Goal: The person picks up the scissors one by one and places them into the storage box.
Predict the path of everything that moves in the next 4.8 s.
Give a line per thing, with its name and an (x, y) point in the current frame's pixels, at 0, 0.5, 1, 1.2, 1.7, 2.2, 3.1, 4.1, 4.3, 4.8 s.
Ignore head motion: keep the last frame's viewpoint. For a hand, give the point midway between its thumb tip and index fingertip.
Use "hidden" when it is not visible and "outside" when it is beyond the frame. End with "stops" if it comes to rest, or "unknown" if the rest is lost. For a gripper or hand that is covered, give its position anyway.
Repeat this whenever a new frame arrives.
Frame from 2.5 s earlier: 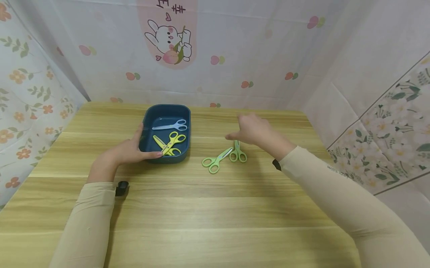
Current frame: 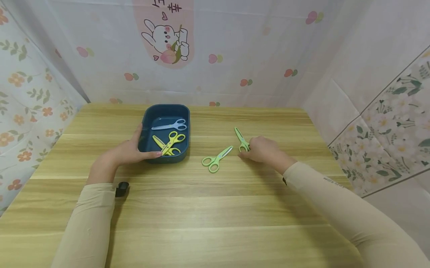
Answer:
light green scissors: (243, 141) (243, 141) (242, 141) (242, 141) (242, 141) (242, 141) (240, 140) (239, 132) (237, 125) (222, 115)
right hand: (249, 155) (248, 155) (247, 155) (247, 154) (245, 153) (245, 153) (244, 155) (245, 142) (243, 136) (227, 127)

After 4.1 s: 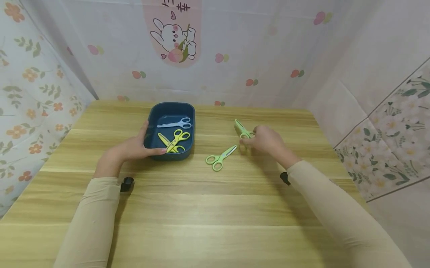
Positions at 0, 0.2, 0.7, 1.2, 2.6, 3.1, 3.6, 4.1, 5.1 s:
light green scissors: (244, 131) (243, 124) (228, 114) (198, 109) (162, 131) stops
right hand: (250, 142) (248, 135) (232, 126) (203, 121) (167, 132) (170, 132) (183, 138) (204, 151) (228, 166)

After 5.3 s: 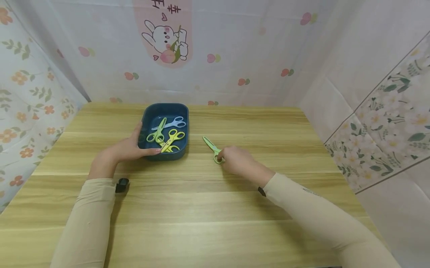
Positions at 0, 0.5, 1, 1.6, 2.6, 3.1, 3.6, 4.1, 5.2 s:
light green scissors: (216, 150) (217, 150) (217, 149) (216, 149) (217, 140) (212, 127) (196, 118) (178, 116) (161, 121)
right hand: (223, 163) (223, 159) (225, 163) (225, 164) (226, 151) (222, 140) (206, 129) (185, 126) (166, 125)

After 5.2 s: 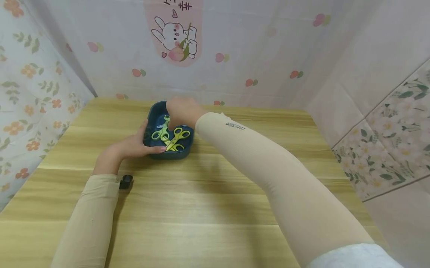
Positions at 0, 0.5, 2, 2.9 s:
light green scissors: (169, 119) (168, 121) (175, 125) (175, 125)
right hand: (172, 123) (175, 122) (193, 127) (221, 145)

